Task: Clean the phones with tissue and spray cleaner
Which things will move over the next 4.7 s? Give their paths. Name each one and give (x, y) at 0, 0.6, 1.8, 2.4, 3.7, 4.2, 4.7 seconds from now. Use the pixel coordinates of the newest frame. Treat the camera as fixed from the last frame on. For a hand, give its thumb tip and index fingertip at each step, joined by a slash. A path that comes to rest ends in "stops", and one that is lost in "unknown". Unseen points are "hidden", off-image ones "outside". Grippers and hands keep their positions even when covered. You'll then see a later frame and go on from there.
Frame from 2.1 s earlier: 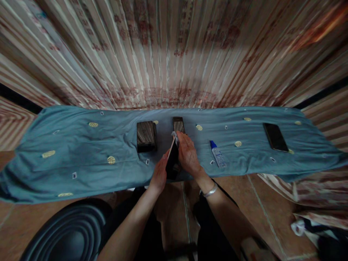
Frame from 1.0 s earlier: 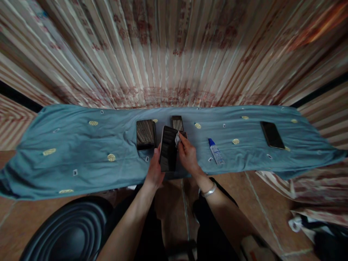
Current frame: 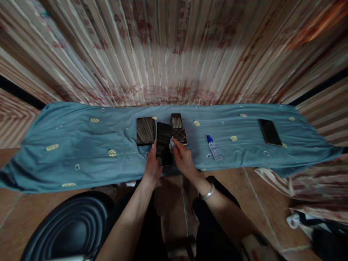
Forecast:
black smartphone: (164, 144) (159, 144) (160, 144) (163, 143) hidden (174, 155) (175, 155)
white tissue: (171, 144) (168, 154) (167, 156) (161, 156) (169, 141) (174, 134) (178, 137)
left hand: (155, 143)/(162, 136) (151, 142)/(158, 134) (147, 141)/(162, 138) (152, 142)/(165, 140) unknown
right hand: (174, 147)/(170, 138) (171, 157)/(164, 147) (170, 163)/(164, 159) (165, 166)/(158, 162) (173, 149)/(166, 140) (179, 146)/(174, 132) (183, 144)/(179, 129)

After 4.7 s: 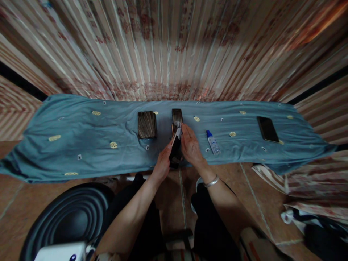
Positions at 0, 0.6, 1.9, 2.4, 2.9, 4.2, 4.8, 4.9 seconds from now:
black smartphone: (175, 147) (173, 144) (173, 149) (171, 144) (166, 137) (156, 138) (163, 139) (165, 140)
white tissue: (178, 130) (181, 131) (177, 131) (173, 139) (167, 146) (163, 150) (169, 145) (171, 143)
left hand: (173, 143)/(178, 138) (167, 140)/(174, 135) (168, 141)/(175, 135) (159, 139)/(170, 137) (149, 136)/(164, 136) (141, 134)/(156, 131) (152, 137)/(162, 135) (154, 137)/(164, 136)
right hand: (183, 137)/(179, 123) (184, 137)/(181, 125) (179, 146)/(171, 131) (173, 153)/(164, 139) (167, 161)/(156, 150) (173, 163)/(161, 152) (176, 156)/(167, 144) (177, 154)/(168, 141)

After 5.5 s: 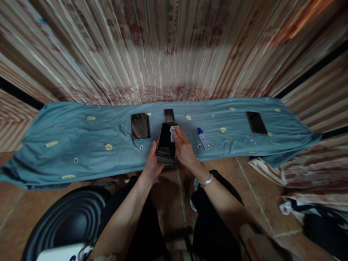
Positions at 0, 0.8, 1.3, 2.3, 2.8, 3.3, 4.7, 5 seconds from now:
black smartphone: (166, 144) (171, 149) (166, 151) (168, 152) (169, 152) hidden (159, 140) (154, 139)
white tissue: (173, 132) (173, 128) (171, 134) (175, 133) (176, 131) (172, 131) (167, 142) (162, 148)
left hand: (156, 141)/(166, 135) (164, 142)/(174, 139) (161, 140)/(171, 138) (162, 142)/(171, 140) (163, 142)/(171, 140) unknown
right hand: (177, 142)/(171, 130) (179, 140)/(172, 126) (173, 145)/(163, 136) (174, 145)/(164, 137) (174, 143)/(165, 135) (179, 140)/(171, 127) (164, 142)/(164, 146) (159, 147)/(159, 153)

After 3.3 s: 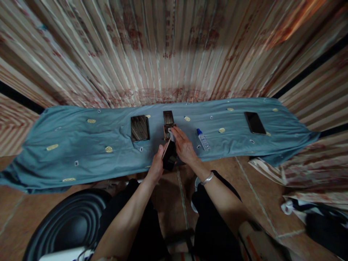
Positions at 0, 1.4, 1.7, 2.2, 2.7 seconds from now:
black smartphone: hidden (158, 141) (154, 141) (150, 141) (166, 145)
white tissue: (171, 133) (166, 143) (162, 149) (164, 163) (172, 134)
right hand: (178, 141)/(170, 128) (164, 143)/(164, 147) (158, 149)/(159, 155) (162, 161)/(165, 165) (177, 139)/(173, 131)

